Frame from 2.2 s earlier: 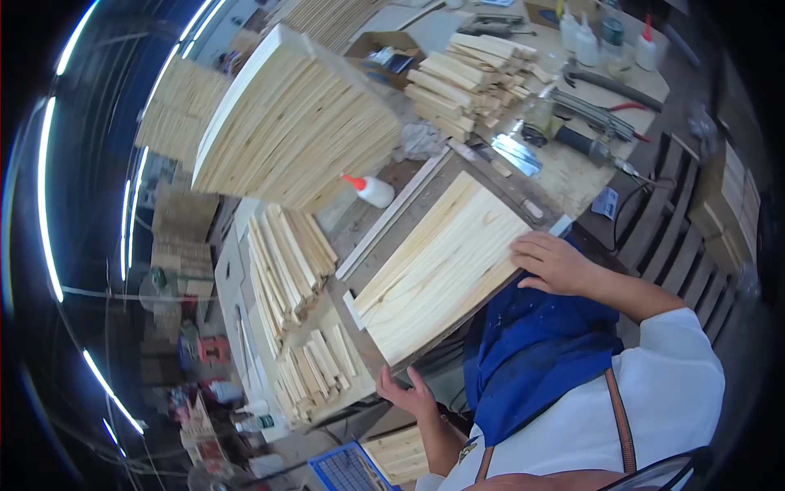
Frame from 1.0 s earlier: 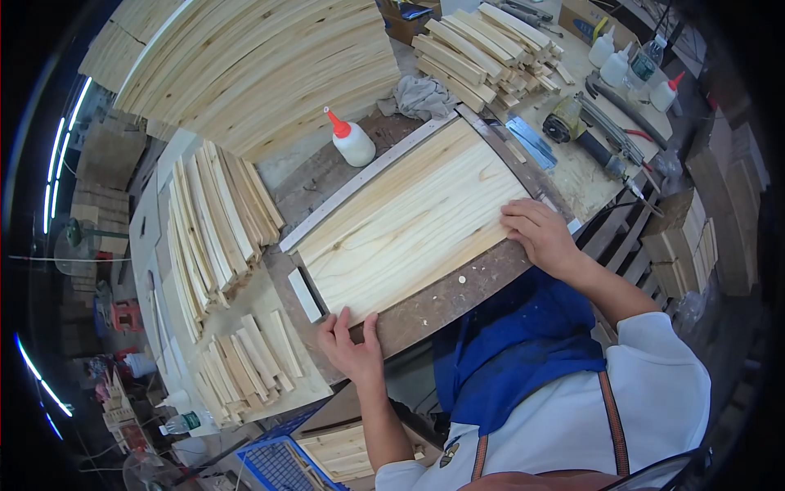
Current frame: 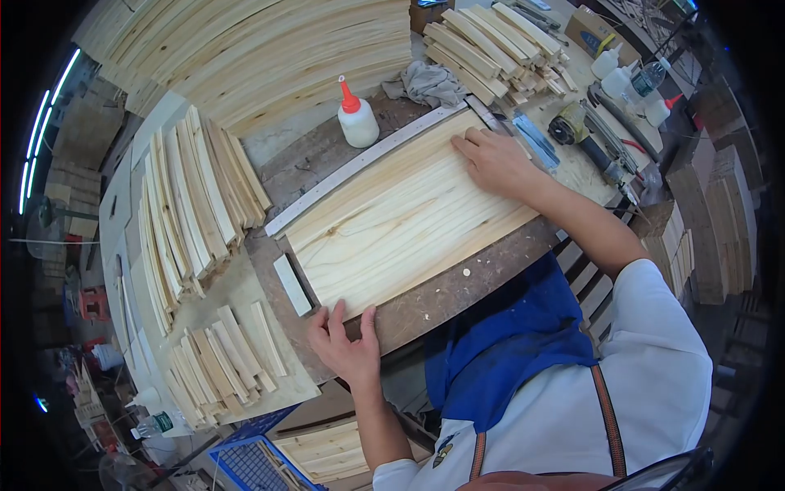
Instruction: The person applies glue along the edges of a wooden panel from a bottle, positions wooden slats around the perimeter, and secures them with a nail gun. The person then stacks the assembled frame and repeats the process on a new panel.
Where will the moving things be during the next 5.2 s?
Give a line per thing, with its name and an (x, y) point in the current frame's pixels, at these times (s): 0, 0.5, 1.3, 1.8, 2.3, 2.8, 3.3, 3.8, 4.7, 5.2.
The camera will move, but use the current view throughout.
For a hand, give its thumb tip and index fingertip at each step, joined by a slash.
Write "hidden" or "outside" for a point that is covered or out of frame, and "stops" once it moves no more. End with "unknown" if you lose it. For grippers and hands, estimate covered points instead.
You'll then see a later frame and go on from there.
white glue bottle with red nozzle: (357, 122) (357, 122) (352, 123) (365, 215) (344, 258) (346, 262) (343, 262) (342, 261) (319, 212) (304, 182)
left hand: (369, 310)/(339, 303) (371, 306)/(341, 299) (368, 305)/(339, 300) (358, 311)/(326, 302) stops
right hand: (473, 160)/(455, 139) (403, 153)/(396, 174) (363, 107)/(345, 124) (365, 241)/(357, 207) (351, 285)/(337, 241) (350, 287)/(341, 249) (346, 287)/(338, 249) (345, 284)/(337, 246) (317, 231)/(313, 203) (297, 198)/(300, 172)

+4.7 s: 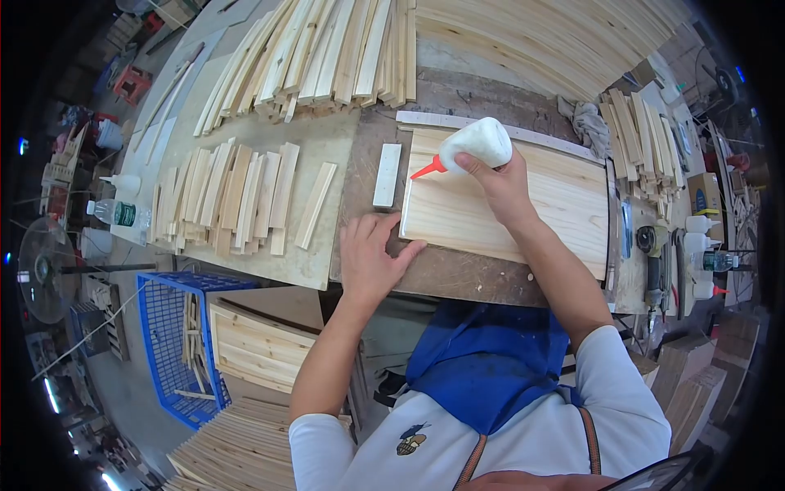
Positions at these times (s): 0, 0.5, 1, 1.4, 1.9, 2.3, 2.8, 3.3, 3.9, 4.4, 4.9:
white glue bottle with red nozzle: (473, 146) (473, 115) (485, 111) (518, 119) (548, 131) (571, 140) (600, 152) (622, 166) (641, 180) (644, 201) (646, 236)
left hand: (420, 245)/(398, 217) (420, 245)/(398, 218) (418, 245)/(398, 219) (415, 245)/(397, 220) (409, 247)/(391, 220) (405, 247)/(387, 222) (402, 246)/(385, 221) stops
right hand: (456, 158)/(465, 136) (455, 121)/(468, 105) (469, 116)/(484, 101) (501, 124)/(517, 106) (532, 136)/(547, 118) (557, 143)/(572, 128) (587, 154)/(600, 141) (610, 164)/(620, 155) (632, 175)/(643, 169) (635, 196)/(644, 189) (637, 234)/(645, 224)

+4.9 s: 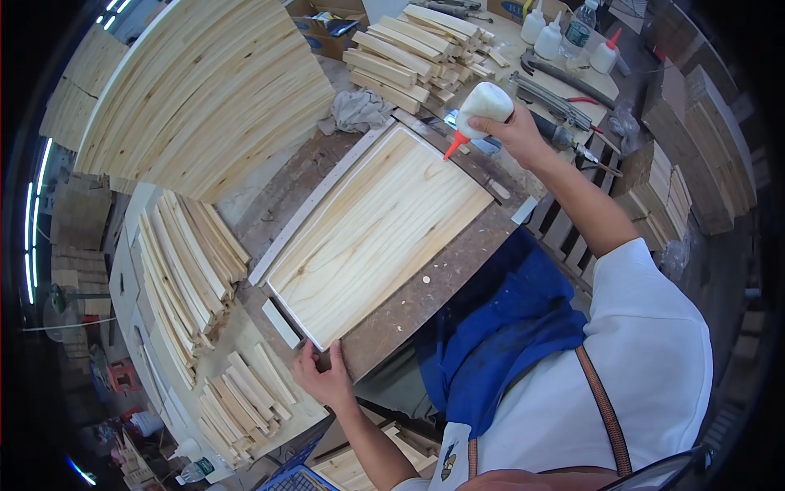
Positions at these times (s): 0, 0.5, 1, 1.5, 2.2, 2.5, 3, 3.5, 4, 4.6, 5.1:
white glue bottle with red nozzle: (482, 112) (521, 142) (512, 163) (464, 196) (386, 248) (349, 278) (310, 307) (311, 241) (298, 156) (302, 163) (302, 163)
left hand: (335, 344)/(310, 342) (332, 346)/(308, 344) (334, 347)/(309, 344) (335, 344)/(309, 341) (339, 340)/(311, 337) (336, 347)/(311, 336) (334, 350)/(313, 337) (323, 359)/(308, 349) (322, 357)/(313, 348) (318, 355)/(309, 350) (193, 324)/(175, 330)
right hand: (471, 123)/(471, 104) (511, 156)/(510, 133) (505, 182)/(502, 151) (460, 224)/(455, 181) (391, 276)/(382, 237) (357, 303)/(346, 267) (318, 332)/(308, 294) (303, 240)/(308, 234) (299, 143)/(288, 159) (327, 166)/(313, 193) (450, 287)/(452, 289)

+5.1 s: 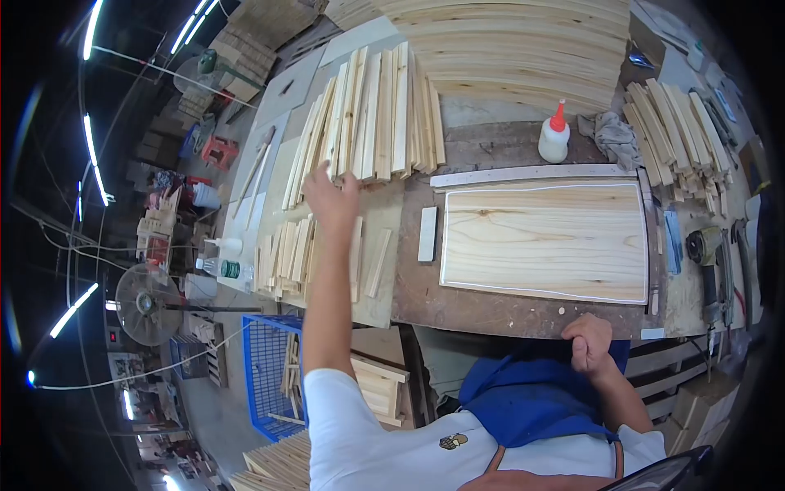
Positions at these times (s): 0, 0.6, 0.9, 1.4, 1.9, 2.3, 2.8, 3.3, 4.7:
long knotty wooden slat: (347, 115) (347, 115) (352, 109) (354, 110) (346, 157) (583, 297) (607, 334) (610, 352) (611, 366)
long pale wooden slat: (335, 120) (335, 120) (337, 113) (339, 114) (336, 160) (563, 279) (575, 310) (561, 325) (531, 324)
left hand: (350, 173)/(327, 164) (344, 166)/(326, 164) (345, 168)/(331, 163) (344, 167)/(336, 165) (338, 224)/(343, 222) (443, 359)/(452, 346) (489, 371)/(494, 348) (472, 344)/(478, 323) (497, 334)/(505, 321)
right hand: (570, 338)/(567, 339) (553, 334)/(559, 336) (551, 333)/(559, 335) (549, 331)/(559, 331) (550, 328)/(559, 329) (575, 326)/(564, 297) (576, 333)/(565, 315) (609, 332)/(604, 322) (624, 344)/(604, 339)

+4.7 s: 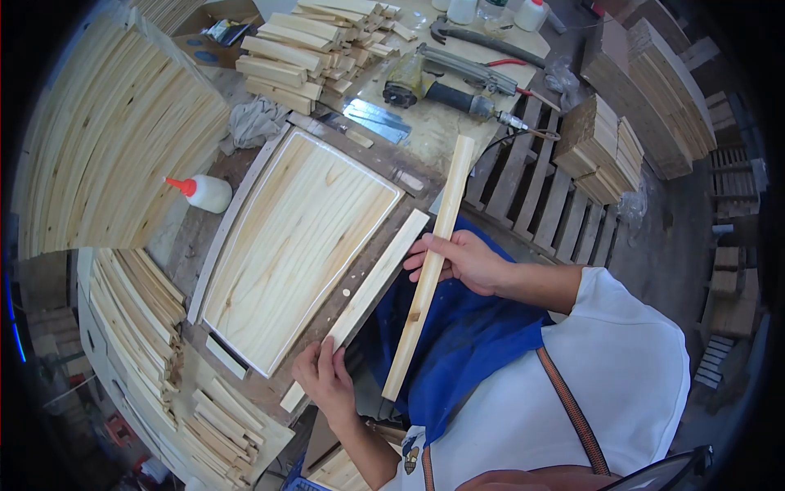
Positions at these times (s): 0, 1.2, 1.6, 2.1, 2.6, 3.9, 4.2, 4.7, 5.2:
long knotty wooden slat: (432, 268) (355, 266) (263, 279) (250, 232) (249, 224) (248, 225) (247, 221) stops
short wooden slat: hidden hidden hidden hidden hidden hidden (292, 34) (299, 27) (306, 72)
left hand: (339, 351)/(328, 340) (367, 293)/(345, 274) (258, 298)/(250, 280) (246, 243)/(240, 228) (247, 232)/(242, 216) (245, 225)/(242, 217) (252, 220)/(245, 212) (263, 236)/(238, 218) (328, 281)/(308, 261)
right hand: (425, 235)/(409, 252) (385, 216)/(348, 227) (438, 174)/(413, 154) (452, 123)/(439, 120) (451, 126)/(438, 130) (446, 131)/(433, 139) (424, 124)/(416, 123) (313, 66)/(314, 48) (357, 108)/(360, 118)

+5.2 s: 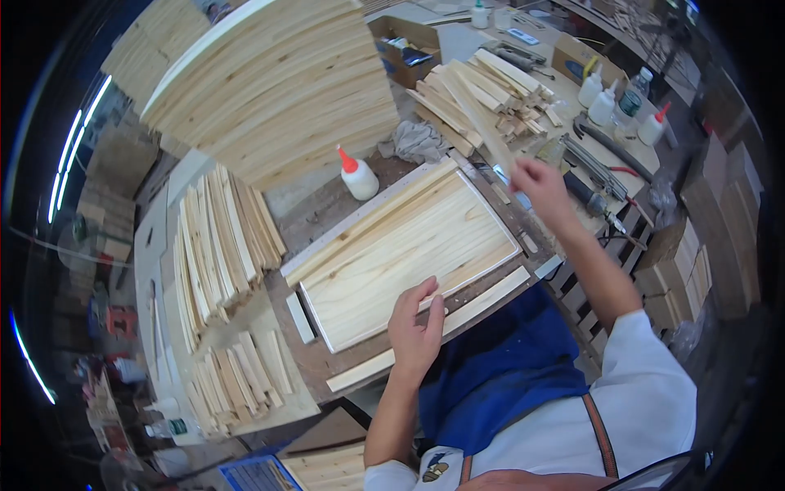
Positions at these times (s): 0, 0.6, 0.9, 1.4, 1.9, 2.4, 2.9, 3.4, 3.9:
short wooden slat: (483, 130) (430, 287) (420, 300) (474, 326) (486, 210) (477, 201) (475, 201) (470, 205) (474, 208)
left hand: (439, 297)/(430, 275) (422, 280)/(429, 275) (403, 284)/(411, 280) (464, 333)/(472, 316) (456, 324)/(456, 311) (453, 326)/(451, 319) (452, 325)/(450, 319) (447, 326)/(441, 319) (282, 368)/(269, 361)
right hand: (509, 174)/(507, 182) (477, 329)/(470, 325) (472, 342)/(466, 336) (498, 337)/(489, 317) (500, 237)/(501, 218) (489, 221)/(489, 206) (486, 221)/(487, 207) (483, 222)/(483, 207) (459, 320)/(455, 316)

